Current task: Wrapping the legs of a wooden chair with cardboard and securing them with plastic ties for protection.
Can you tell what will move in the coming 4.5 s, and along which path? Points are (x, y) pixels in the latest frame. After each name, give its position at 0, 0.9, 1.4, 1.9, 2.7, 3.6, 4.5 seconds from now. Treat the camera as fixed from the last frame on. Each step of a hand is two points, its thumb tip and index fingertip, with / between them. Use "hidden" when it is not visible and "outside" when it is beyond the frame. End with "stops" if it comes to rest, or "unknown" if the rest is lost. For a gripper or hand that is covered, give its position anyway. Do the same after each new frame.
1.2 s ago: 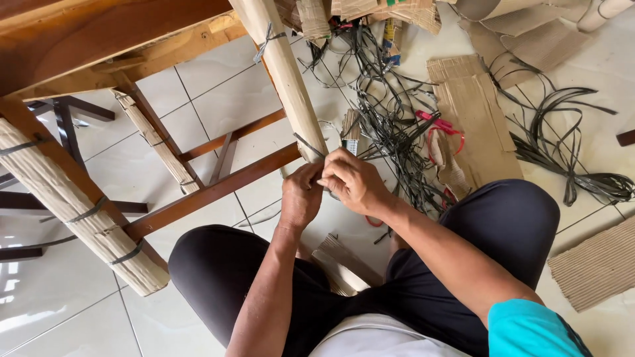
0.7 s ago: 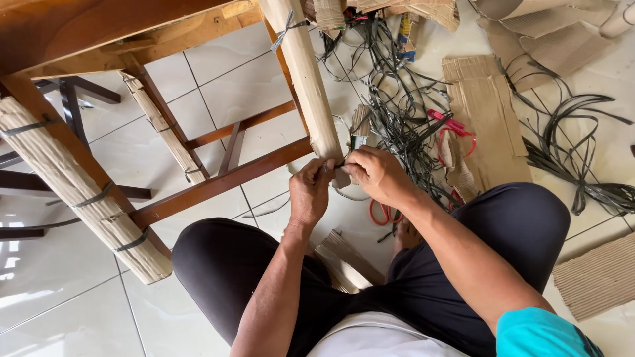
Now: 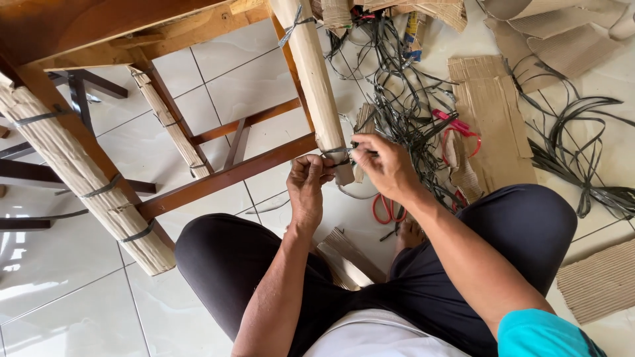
left hand: (317, 156)/(321, 161) (327, 158)/(329, 160) (338, 173)/(325, 156) (339, 175)/(325, 159) (334, 173)/(322, 160) (337, 172)/(336, 169) (332, 179)/(321, 166)
right hand: (358, 152)/(354, 141) (337, 170)/(336, 167) (341, 161)/(339, 157) (340, 162)/(339, 159) (344, 170)/(344, 172) (340, 166)/(341, 171) (337, 173)/(337, 173)

